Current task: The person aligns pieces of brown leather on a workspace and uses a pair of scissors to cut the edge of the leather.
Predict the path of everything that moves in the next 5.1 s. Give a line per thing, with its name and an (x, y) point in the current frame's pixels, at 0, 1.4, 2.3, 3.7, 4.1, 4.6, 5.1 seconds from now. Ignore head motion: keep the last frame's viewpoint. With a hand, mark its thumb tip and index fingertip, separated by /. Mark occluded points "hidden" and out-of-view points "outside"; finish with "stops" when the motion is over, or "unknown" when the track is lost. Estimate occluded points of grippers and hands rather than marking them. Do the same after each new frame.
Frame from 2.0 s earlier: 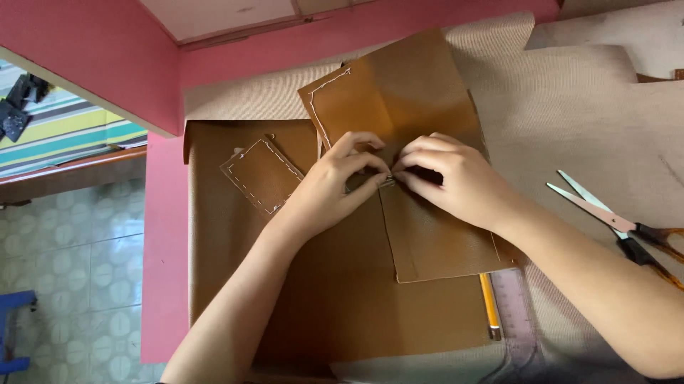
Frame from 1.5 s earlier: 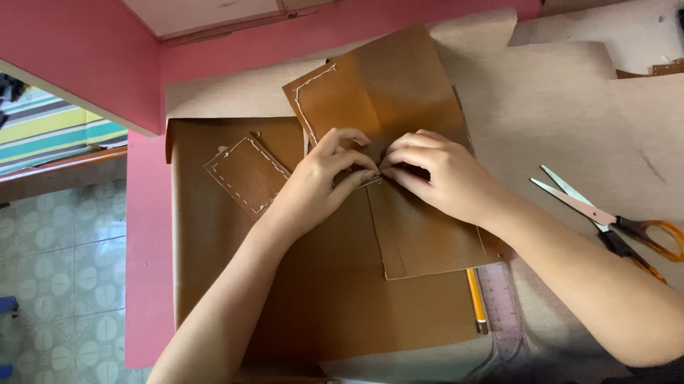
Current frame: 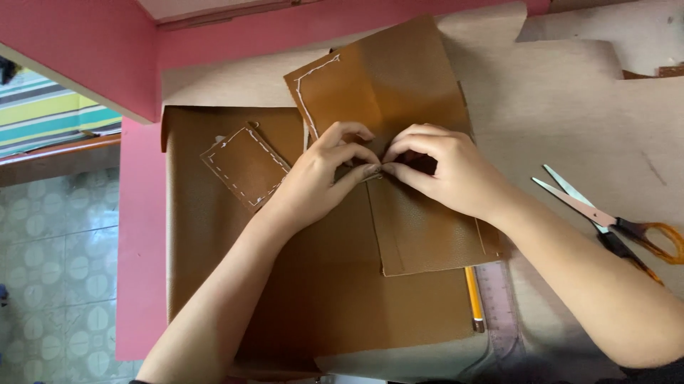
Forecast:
right hand: (390, 167)/(388, 160) (390, 166)/(387, 161) (384, 170)/(387, 161) (393, 160)/(384, 154) (393, 163)/(378, 129) (392, 163)/(386, 160) (391, 160)/(386, 157)

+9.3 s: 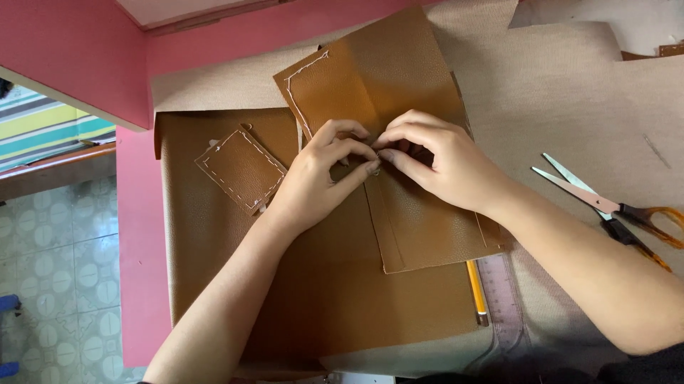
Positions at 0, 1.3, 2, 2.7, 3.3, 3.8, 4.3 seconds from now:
right hand: (387, 155)/(377, 147) (389, 149)/(381, 144) (386, 148)/(375, 142) (386, 158)/(379, 151) (386, 158)/(379, 152) (382, 170)/(383, 157) (383, 162)/(379, 154)

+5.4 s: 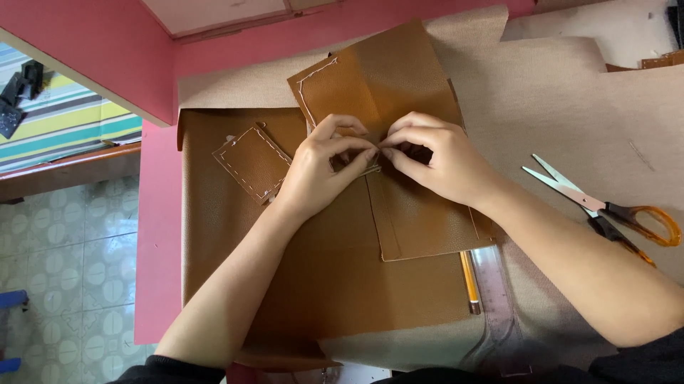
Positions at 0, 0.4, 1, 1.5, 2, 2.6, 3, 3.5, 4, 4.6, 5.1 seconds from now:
left hand: (371, 154)/(372, 147) (371, 154)/(372, 148) (372, 155)/(374, 148) (372, 155)/(373, 150) (371, 154)/(372, 147) (365, 144)/(367, 133) (370, 156)/(369, 148) (374, 162)/(375, 156) (373, 161)/(372, 156) (373, 165)/(374, 159) (379, 165)/(373, 160)

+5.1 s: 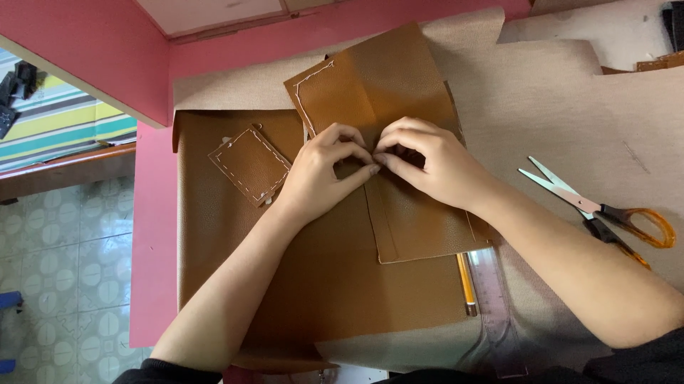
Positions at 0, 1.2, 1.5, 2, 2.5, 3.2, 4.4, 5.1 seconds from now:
left hand: (376, 167)/(370, 161) (371, 167)/(370, 160) (372, 165)/(368, 159) (372, 162)/(370, 158) (369, 159)/(370, 155) (372, 160)/(371, 156) (361, 150)/(364, 164) (369, 160)/(369, 149)

